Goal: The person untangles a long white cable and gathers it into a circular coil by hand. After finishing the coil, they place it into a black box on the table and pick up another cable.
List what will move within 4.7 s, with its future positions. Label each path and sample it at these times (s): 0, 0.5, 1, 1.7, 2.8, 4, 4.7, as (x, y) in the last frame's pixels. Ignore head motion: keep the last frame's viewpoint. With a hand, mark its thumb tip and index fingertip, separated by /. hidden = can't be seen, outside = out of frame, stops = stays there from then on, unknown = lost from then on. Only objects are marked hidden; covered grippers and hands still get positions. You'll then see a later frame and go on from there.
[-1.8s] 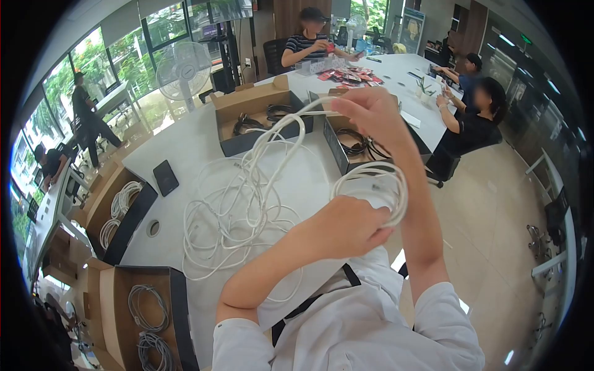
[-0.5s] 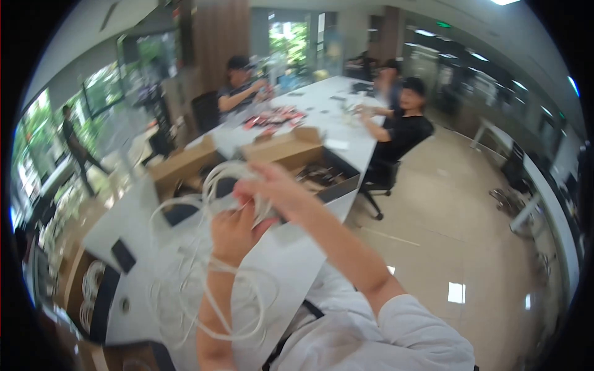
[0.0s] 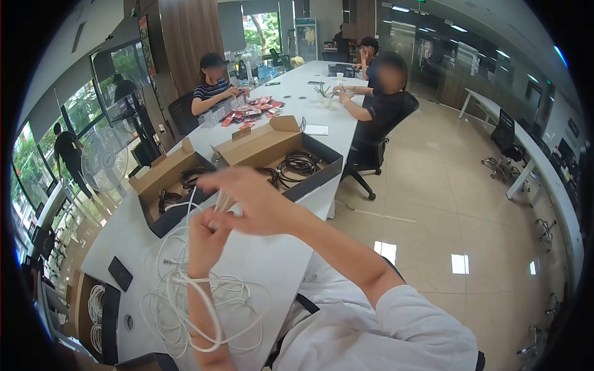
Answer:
long white cable: (221, 204) (234, 228) (231, 143) (236, 155) (213, 216) (255, 194) (232, 200)
left hand: (231, 217)/(231, 215) (223, 212)/(220, 213) (256, 244)/(254, 221) (216, 246)/(214, 213) (215, 218)/(210, 227) (254, 220)/(236, 194) (215, 211)/(193, 179)
right hand: (213, 219)/(205, 182) (217, 212)/(213, 205) (260, 114)/(249, 129) (268, 136)/(254, 148) (226, 211)/(218, 186) (273, 170)/(269, 162) (244, 200)/(239, 198)

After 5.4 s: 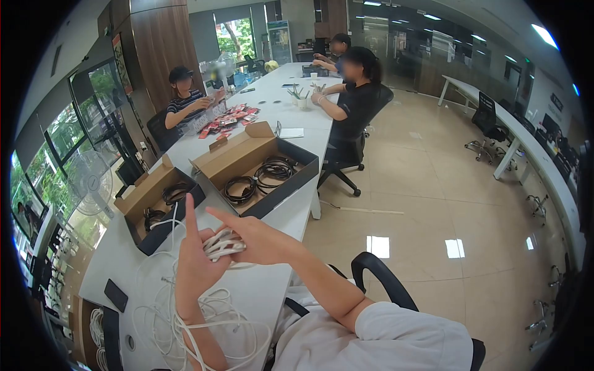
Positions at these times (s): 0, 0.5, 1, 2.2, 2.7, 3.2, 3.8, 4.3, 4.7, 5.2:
long white cable: (223, 245) (214, 240) (216, 242) (204, 187) (214, 172) (210, 180) (248, 160) (251, 169) (236, 175) (191, 194)
left hand: (224, 252)/(188, 195) (215, 240)/(161, 196) (218, 237)/(171, 198) (234, 266)/(239, 256) (217, 297)/(226, 289) (189, 304)/(197, 294) (198, 291)/(197, 277) (165, 272)/(167, 269) (180, 289)/(171, 267) (184, 263)/(185, 260)
right hand: (230, 258)/(209, 211) (224, 238)/(220, 224) (222, 238)/(207, 222) (200, 155)/(198, 158) (224, 155)/(217, 152) (221, 152)/(217, 148) (261, 134)/(258, 132) (267, 145)/(262, 142) (246, 149)/(241, 149) (196, 172)/(190, 172)

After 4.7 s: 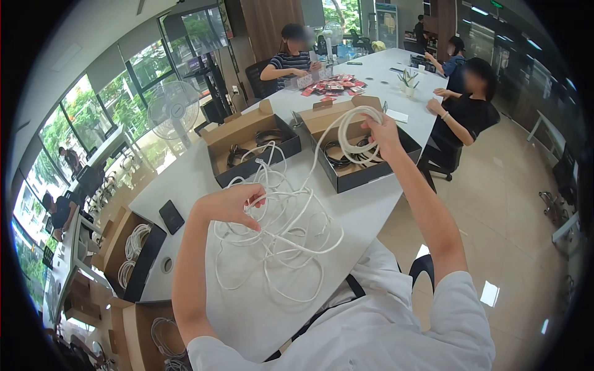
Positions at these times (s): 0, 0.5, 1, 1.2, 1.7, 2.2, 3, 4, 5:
long white cable: (357, 136) (307, 140) (292, 182) (294, 194) (319, 199) (307, 222) (330, 196) (296, 194) (299, 186)
left hand: (261, 230)/(259, 206) (277, 205)/(279, 203) (251, 177)/(259, 172) (236, 156)/(240, 155) (165, 117)/(174, 127) (227, 136)/(239, 131) (261, 223)/(260, 218) (282, 194)/(282, 192) (304, 189)/(297, 180)
right hand: (367, 117)/(362, 114) (316, 121)/(309, 119) (297, 163)/(289, 157) (300, 179)/(286, 172) (325, 191)/(322, 189) (316, 212)/(309, 210) (323, 179)/(316, 179) (301, 174)/(295, 175) (297, 171)/(293, 167)

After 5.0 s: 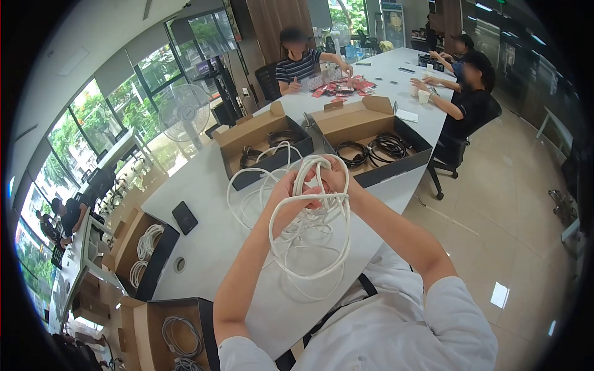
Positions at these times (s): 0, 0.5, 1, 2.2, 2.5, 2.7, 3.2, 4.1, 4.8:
long white cable: (314, 185) (315, 182) (259, 155) (344, 176) (343, 178) (331, 189) (301, 162) (315, 195) (266, 217)
left hand: (318, 188)/(312, 179) (311, 186)/(311, 177) (232, 158)/(234, 153) (323, 191)/(335, 188) (318, 174)/(332, 175) (323, 181)/(332, 175) (306, 144)/(301, 148) (337, 150)/(332, 154) (250, 215)/(256, 218)
right hand: (311, 171)/(307, 167) (312, 166)/(311, 169) (348, 188)/(349, 193) (366, 158)/(356, 160) (360, 162)/(350, 162) (343, 173)/(336, 172) (304, 335)/(292, 333) (358, 347)/(355, 348) (270, 200)/(250, 174)

